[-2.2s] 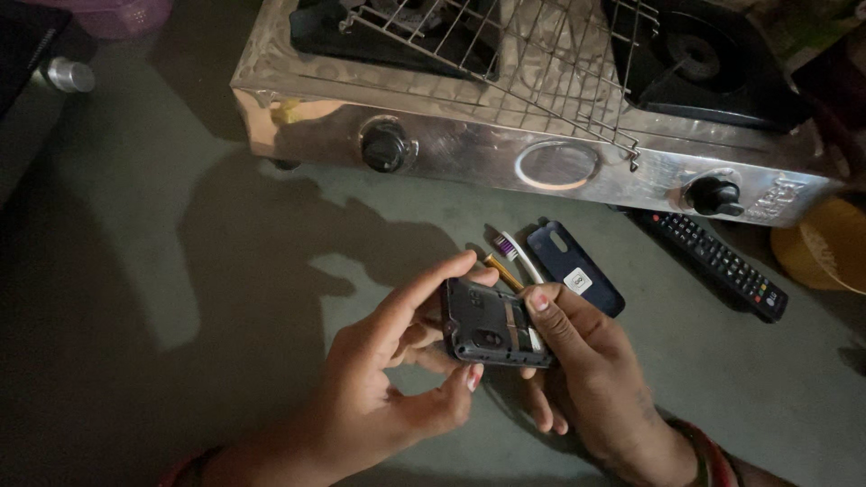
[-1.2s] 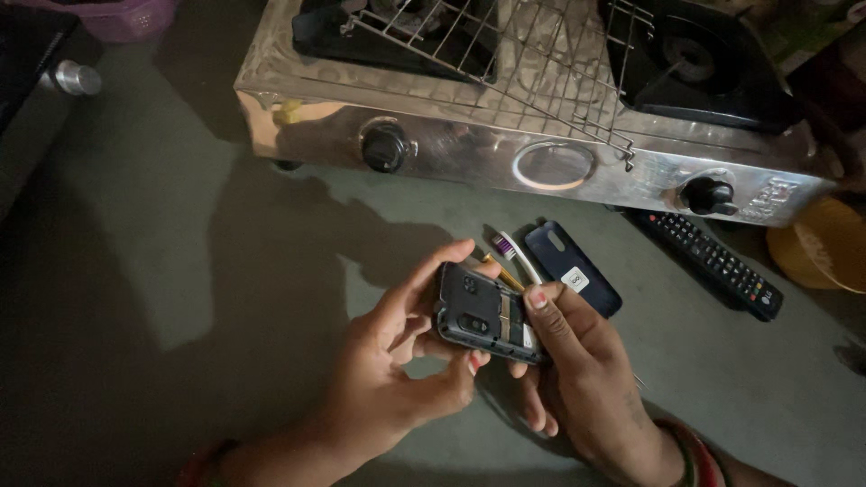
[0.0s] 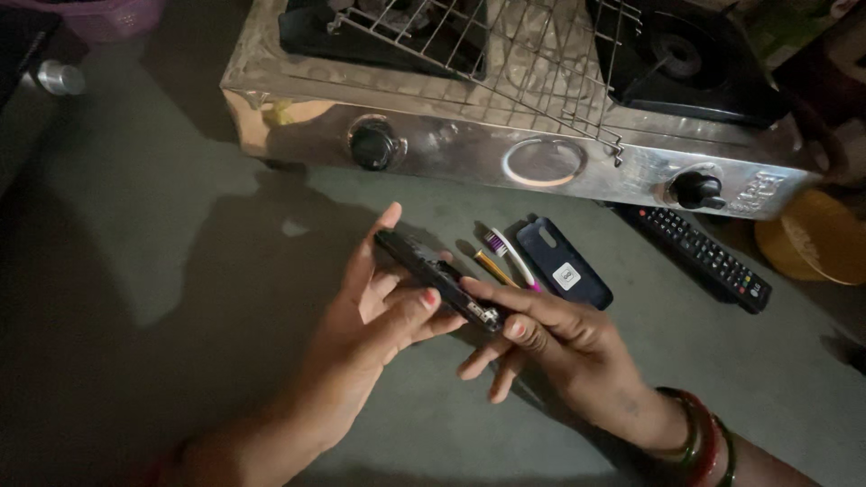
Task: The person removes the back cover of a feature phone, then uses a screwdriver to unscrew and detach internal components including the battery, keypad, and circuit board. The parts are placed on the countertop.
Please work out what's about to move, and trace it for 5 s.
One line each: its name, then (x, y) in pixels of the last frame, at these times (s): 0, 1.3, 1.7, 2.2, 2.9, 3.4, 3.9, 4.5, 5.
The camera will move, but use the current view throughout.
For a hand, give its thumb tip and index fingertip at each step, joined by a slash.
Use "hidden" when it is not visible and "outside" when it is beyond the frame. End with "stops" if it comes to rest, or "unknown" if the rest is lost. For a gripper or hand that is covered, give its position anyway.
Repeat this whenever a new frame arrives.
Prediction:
black feature phone body: (437, 279) (438, 288) (440, 288) (435, 290) (437, 289) (446, 295) (437, 308) (430, 307) (435, 322)
left hand: (422, 294)/(393, 214) (451, 371)/(386, 213) (452, 358)/(393, 218) (447, 349)/(388, 222) (426, 316)/(397, 222) (454, 354)/(411, 221) (439, 345)/(409, 244) (421, 332)/(400, 245) (417, 336)/(399, 262)
right hand: (513, 329)/(473, 285) (476, 383)/(484, 318) (478, 379)/(477, 317) (480, 375)/(472, 320) (483, 370)/(478, 317) (478, 371)/(483, 318) (479, 386)/(470, 345) (480, 386)/(458, 339) (492, 398)/(463, 341)

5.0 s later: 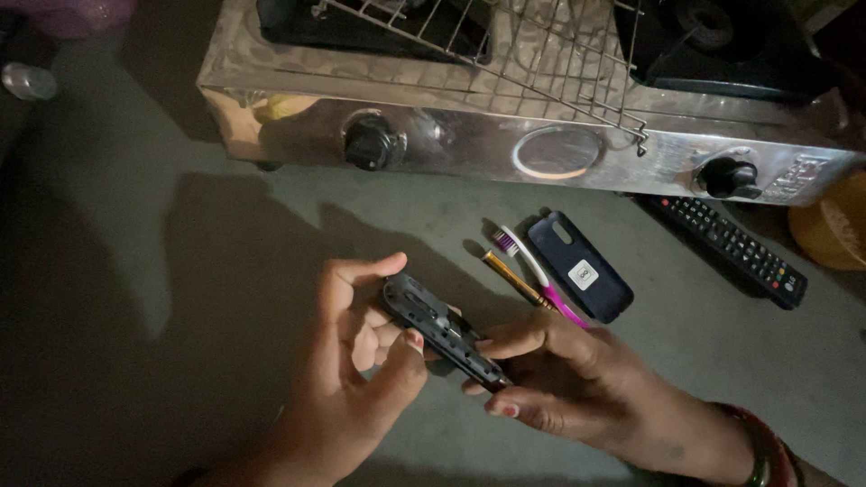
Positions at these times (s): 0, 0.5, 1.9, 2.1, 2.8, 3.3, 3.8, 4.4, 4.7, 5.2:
black feature phone body: (442, 331) (448, 334) (515, 346) (530, 346) (497, 347) (478, 347) (503, 350) (491, 345) (490, 351) (482, 360)
phone front housing with keypad and display: hidden hidden (520, 459) (524, 468) (458, 369) (479, 365) (484, 362) hidden hidden hidden
left hand: (424, 346)/(402, 267) (428, 356)/(414, 265) (508, 483)/(525, 367) outside/(579, 438) (487, 408)/(473, 328) (497, 415)/(463, 300) (496, 409)/(481, 301) (478, 394)/(465, 273) (481, 402)/(469, 285) (476, 414)/(472, 307)
right hand: (506, 414)/(473, 351) (507, 414)/(481, 351) (510, 375)/(496, 331) (509, 358)/(478, 313) (505, 381)/(472, 334) (494, 445)/(456, 325) (510, 426)/(483, 291) (510, 426)/(479, 316) stops

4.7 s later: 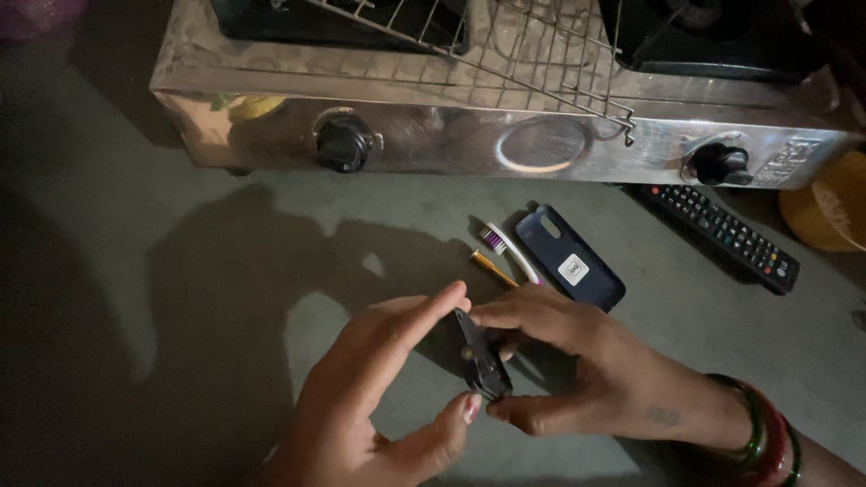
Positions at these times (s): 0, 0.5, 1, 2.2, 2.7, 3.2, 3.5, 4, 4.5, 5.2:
black feature phone body: (480, 356) (472, 365) (467, 372) (457, 394) (477, 371) (478, 374) (474, 387) (466, 361) (467, 347) (510, 330)
left hand: (473, 410)/(455, 290) (468, 423)/(459, 314) (456, 416)/(454, 322) (472, 407)/(457, 355) (474, 402)/(472, 330) (471, 412)/(474, 348) (461, 421)/(462, 361) (449, 374)/(444, 349) (447, 359)/(450, 327) (427, 319)/(452, 306)
right hand: (510, 428)/(470, 315) (506, 424)/(466, 315) (494, 421)/(466, 315) (483, 412)/(462, 321) (489, 388)/(472, 297) (490, 377)/(467, 308) (482, 393)/(458, 318) (474, 373)/(467, 304) (474, 351)/(460, 298) (497, 358)/(498, 278)

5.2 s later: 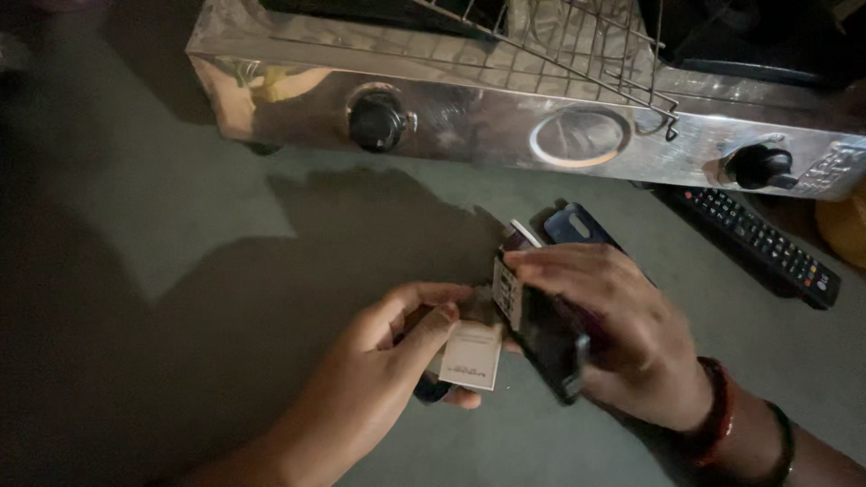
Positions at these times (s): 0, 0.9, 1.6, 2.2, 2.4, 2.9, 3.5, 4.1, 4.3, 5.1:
black feature phone body: (539, 327) (566, 239) (561, 251) (559, 256) (552, 265) (534, 327) (535, 332) (524, 337) (519, 328) (502, 311)
phone front housing with keypad and display: (460, 345) (469, 347) (461, 382) (396, 381) (267, 366) stops
black plastic speaker cover: hidden (548, 194) (538, 216) (536, 223) (525, 238) (495, 314) (504, 331) (492, 346) (485, 321) (458, 306)
left hand: (448, 314)/(472, 305) (487, 361)/(477, 323) (467, 361)/(450, 346) (407, 333)/(402, 338) (431, 337)/(423, 298) (502, 370)/(501, 254) (518, 409)/(516, 258) (505, 412)/(481, 289) (495, 383)/(486, 262) (468, 357)/(467, 251)
right hand: (522, 358)/(529, 270) (625, 225)/(541, 232) (618, 232)/(542, 249) (616, 234)/(538, 255) (607, 243)/(536, 259) (602, 294)/(536, 308) (595, 300)/(536, 299) (583, 295)/(588, 265) (645, 322)/(596, 282) (532, 354)/(557, 305)

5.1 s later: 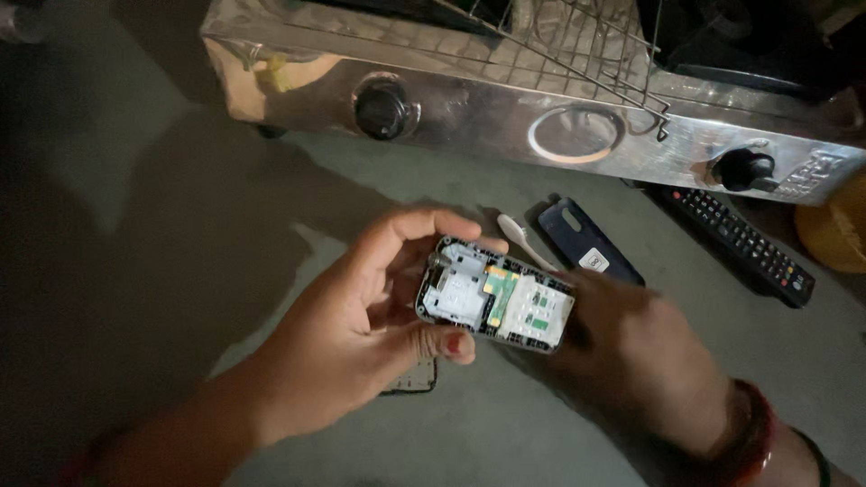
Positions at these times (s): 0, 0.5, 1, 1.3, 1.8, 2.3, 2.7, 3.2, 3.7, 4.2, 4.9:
black feature phone body: (495, 295) (482, 332) (491, 348) (493, 365) (500, 362) (501, 363) (504, 364) (501, 359) (504, 367) (502, 359) (498, 338)
gold precision screwdriver: hidden (643, 249) (560, 302) (554, 311) (526, 295) (529, 281) (524, 276) (493, 251) (477, 250) (517, 223) (547, 229)
black plastic speaker cover: (455, 284) (449, 319) (455, 333) (455, 333) (455, 333) (455, 333) (455, 333) (455, 333) (455, 333) (455, 333) (460, 314)
left hand: (462, 336)/(464, 238) (449, 373)/(452, 295) (454, 394)/(444, 295) (447, 395)/(448, 306) (453, 398)/(445, 300) (455, 399)/(449, 304) (453, 399)/(447, 307) (451, 398)/(446, 301) (453, 402)/(444, 310) (453, 394)/(446, 303) (458, 368)/(463, 283)
right hand: (521, 341)/(547, 296) (636, 259)/(626, 244) (557, 313)/(546, 295) (560, 322)/(544, 300) (529, 305)/(512, 285) (535, 288)/(512, 282) (523, 289)/(505, 250) (493, 268)/(511, 173) (479, 264)/(485, 172) (522, 222)/(544, 148) (555, 242)/(608, 175)

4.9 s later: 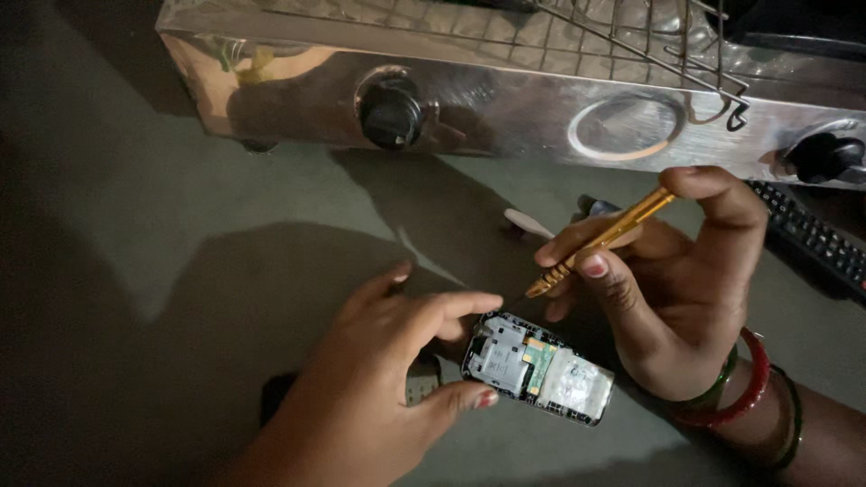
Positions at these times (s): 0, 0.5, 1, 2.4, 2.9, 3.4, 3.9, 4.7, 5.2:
black feature phone body: (537, 368) (541, 371) (547, 393) (545, 382) (539, 373) stops
gold precision screwdriver: (597, 245) (623, 258) (582, 242) (633, 230) (687, 288) (682, 272) (676, 293) (697, 294) (673, 282)
black plastic speaker cover: (499, 353) (502, 357) (508, 373) (494, 359) (484, 355) (472, 339) (398, 304) (421, 342) hidden
left hand: (496, 409)/(495, 310) (494, 407)/(498, 307) (498, 413)/(506, 318) (492, 413)/(497, 317) (481, 404)/(485, 316) (473, 386)/(462, 303) (404, 346)/(380, 269) (480, 434)/(474, 299) (481, 417)/(478, 320)
right hand: (606, 259)/(673, 178) (621, 279)/(689, 203) (592, 253)/(631, 161) (637, 243)/(734, 125) (691, 287)/(742, 199) (690, 282)/(737, 187) (688, 300)/(726, 217) (714, 294)/(771, 215) (685, 285)/(734, 214)

